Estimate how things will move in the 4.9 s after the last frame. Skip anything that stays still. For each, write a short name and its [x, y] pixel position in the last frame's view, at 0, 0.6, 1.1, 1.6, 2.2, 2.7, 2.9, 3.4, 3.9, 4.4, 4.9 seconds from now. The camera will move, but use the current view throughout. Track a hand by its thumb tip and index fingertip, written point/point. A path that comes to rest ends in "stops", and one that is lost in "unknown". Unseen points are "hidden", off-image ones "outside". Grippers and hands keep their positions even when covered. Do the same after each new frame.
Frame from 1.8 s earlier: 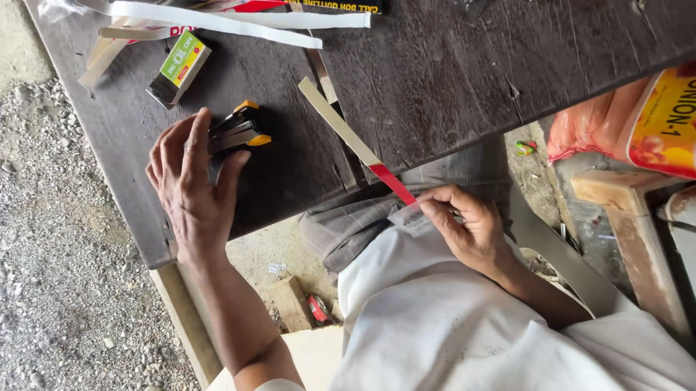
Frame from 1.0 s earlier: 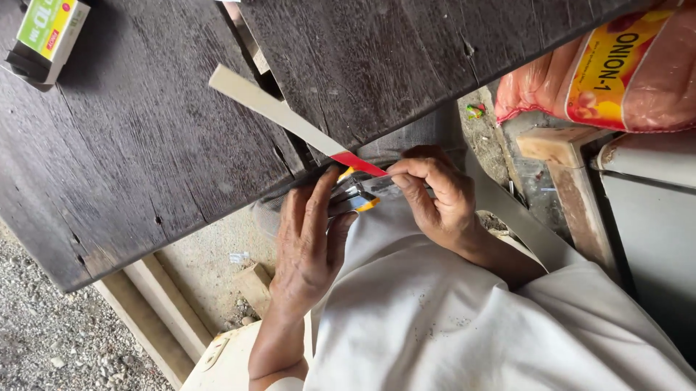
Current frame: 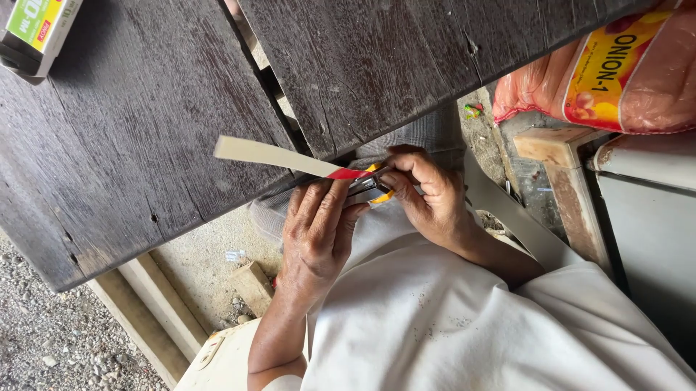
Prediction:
yellow and black stapler: [361, 189] [356, 187] [356, 175] [176, 194] [125, 126] stops
beige and red cardboard strip: [294, 161] [276, 127] [294, 152] [292, 121] [348, 101] [364, 85] [383, 62] [337, 217] [416, 141] [497, 142] [471, 132]
small clear plastic packet: hidden hidden hidden hidden outside outside outside [390, 212] [401, 279] [423, 210] [431, 207]
left hand: [366, 203]/[353, 180] [353, 198]/[346, 176] [355, 182]/[352, 167] [184, 205]/[159, 172] outside outside outside [355, 231]/[364, 226] [379, 319]/[395, 289] [377, 276]/[406, 274] [393, 276]/[422, 274]
right hand: [387, 172]/[384, 164] [394, 176]/[381, 163] [363, 193]/[358, 166] [377, 184]/[372, 173] [404, 163]/[400, 158] [418, 148]/[408, 148] [427, 149]/[417, 146] [393, 221]/[393, 218] [420, 211]/[406, 204] [419, 159]/[400, 176] [414, 137]/[414, 136]

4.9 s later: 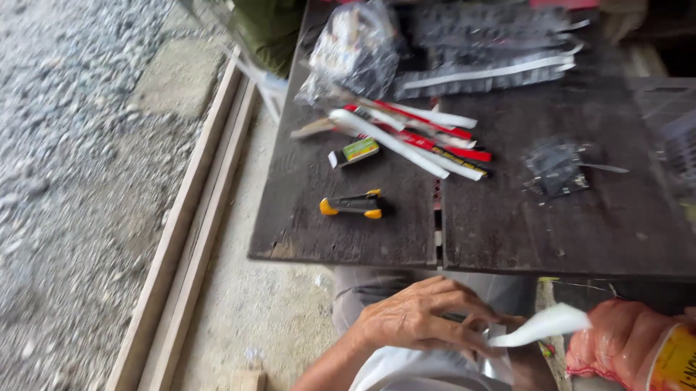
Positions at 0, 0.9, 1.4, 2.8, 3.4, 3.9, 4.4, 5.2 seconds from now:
yellow and black stapler: [351, 204] [351, 204] [351, 204] [351, 204] [351, 204] [351, 204] [351, 204] [372, 214]
beige and red cardboard strip: [538, 328] [493, 255] [516, 244] [447, 234] [436, 231] [424, 230] [430, 230] [443, 235]
small clear plastic packet: [496, 348] [408, 245] [455, 242] [479, 288] [470, 297] [471, 302] stops
left hand: [470, 344]/[493, 348] [418, 248]/[419, 245] [442, 258]/[439, 246] [474, 303]/[470, 291] [463, 292]/[461, 288] [460, 291]/[457, 293] [453, 296]/[455, 286] [383, 228]/[380, 199]
right hand: [489, 309]/[489, 309] [483, 309]/[482, 312] [507, 296]/[499, 290] [476, 308]/[468, 299] [476, 310]/[467, 303] [479, 309]/[465, 300] [476, 307]/[469, 304] [485, 308]/[478, 303]

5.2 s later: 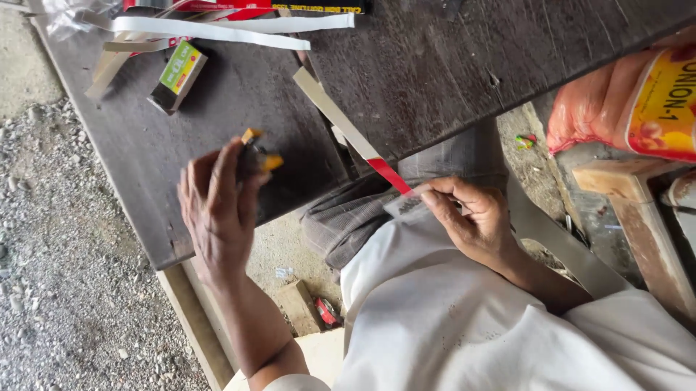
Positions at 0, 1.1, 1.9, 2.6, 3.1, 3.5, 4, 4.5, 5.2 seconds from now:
yellow and black stapler: [250, 160] [389, 214] [385, 211] [356, 223] [227, 157] [221, 158] stops
beige and red cardboard strip: [351, 133] [321, 176] [328, 179] [336, 165] [351, 152] [376, 159] [389, 132] [409, 118] [389, 175]
small clear plastic packet: hidden hidden hidden hidden outside outside [404, 75] [398, 79] [399, 214]
left hand: [267, 176]/[239, 142] [393, 232]/[379, 196] [397, 218]/[386, 200] [361, 237]/[348, 205] [234, 163]/[210, 123] [409, 54]/[412, 23] [398, 146]/[401, 108] [380, 79]/[388, 66] [393, 215]/[388, 210]
right hand: [429, 197]/[422, 192] [420, 204]/[412, 191] [407, 232]/[400, 188] [402, 222]/[397, 192] [412, 203]/[407, 197] [423, 195]/[421, 187] [431, 185]/[429, 175] [440, 181]/[438, 171] [422, 218]/[419, 210]

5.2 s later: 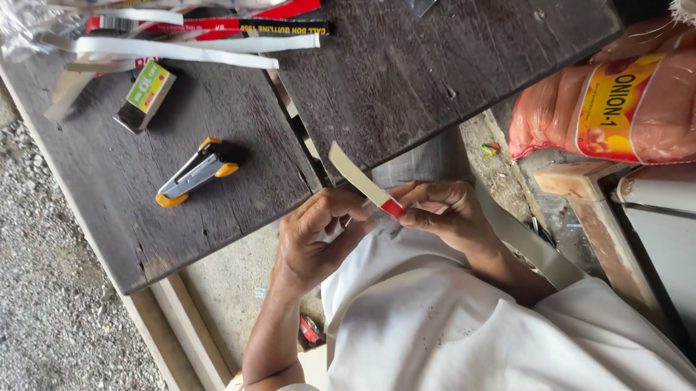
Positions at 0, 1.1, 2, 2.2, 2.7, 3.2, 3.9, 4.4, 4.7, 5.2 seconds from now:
yellow and black stapler: [196, 174] [196, 174] [196, 174] [196, 174] [196, 174] [196, 174] [196, 174] [206, 163] [219, 172] [350, 214]
beige and red cardboard strip: [364, 184] [386, 151] [340, 153] [342, 146] [351, 148] [339, 157] [325, 156] [337, 152] [351, 137] [338, 148]
small clear plastic packet: [375, 219] [335, 259] [365, 215] [370, 212] [370, 213] [371, 215] [368, 217] [370, 221] [378, 211] [381, 205]
left hand: [370, 221]/[365, 216] [326, 266]/[339, 262] [363, 223]/[353, 206] [359, 216]/[355, 209] [361, 208]/[360, 202] [372, 209]/[363, 207] [361, 215]/[355, 212] [231, 173]/[178, 136] [235, 186]/[203, 160] [357, 234]/[341, 195]
right hand: [398, 223]/[395, 216] [392, 211]/[385, 212] [386, 211]/[378, 203] [383, 212]/[375, 201] [383, 212]/[373, 205] [381, 217]/[371, 216] [381, 221]/[376, 217] [389, 213]/[382, 213] [397, 203]/[391, 201] [395, 208]/[387, 198]

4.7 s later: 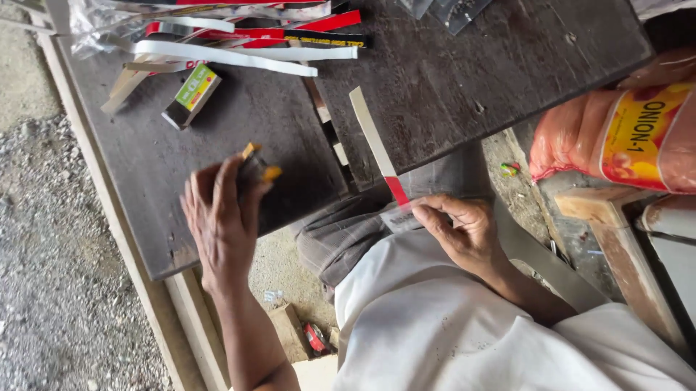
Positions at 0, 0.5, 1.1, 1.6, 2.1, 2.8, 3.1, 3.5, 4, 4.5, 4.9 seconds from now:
yellow and black stapler: [253, 172] [374, 219] [383, 227] [383, 221] [389, 221] [372, 231] [268, 162] [252, 141] stops
beige and red cardboard strip: [378, 147] [366, 156] [355, 173] [353, 194] [359, 192] [358, 184] [386, 192] [405, 163] [405, 164] [474, 124] [414, 130]
small clear plastic packet: hidden hidden hidden hidden hidden outside outside outside [407, 37] [385, 166] [397, 190]
left hand: [267, 186]/[240, 159] [380, 239]/[367, 200] [388, 246]/[379, 206] [387, 235]/[375, 215] [395, 230]/[383, 214] [370, 248]/[363, 214] [277, 178]/[262, 144] [424, 93]/[416, 26] [426, 107]/[412, 43] [383, 193]/[380, 190] [400, 254]/[397, 257]
right hand: [419, 212]/[413, 211] [417, 217]/[410, 207] [413, 222]/[406, 207] [407, 221]/[403, 209] [399, 237]/[394, 205] [401, 249]/[391, 212] [414, 224]/[410, 221] [426, 202]/[421, 203] [425, 202]/[418, 201] [457, 183]/[457, 172] [436, 189]/[425, 187]

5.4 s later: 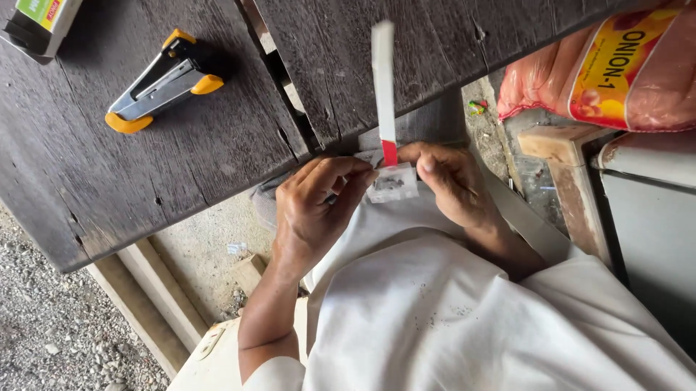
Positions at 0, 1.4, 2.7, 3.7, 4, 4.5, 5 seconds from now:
yellow and black stapler: [163, 84] [163, 84] [386, 175] [380, 170] [378, 172] [363, 199] [218, 78]
beige and red cardboard strip: [385, 96] [354, 105] [356, 117] [341, 118] [348, 131] [339, 150] [363, 119]
left hand: [372, 173]/[369, 169] [336, 187]/[316, 169] [392, 201]/[373, 151] [391, 185]/[374, 159] [387, 183]/[374, 170] [371, 216]/[363, 172] [248, 104]/[201, 34]
right hand: [415, 160]/[395, 160] [396, 171]/[388, 166] [415, 163]/[407, 149] [406, 175]/[389, 142] [381, 195]/[375, 158] [388, 189]/[376, 159] [402, 163]/[394, 157]

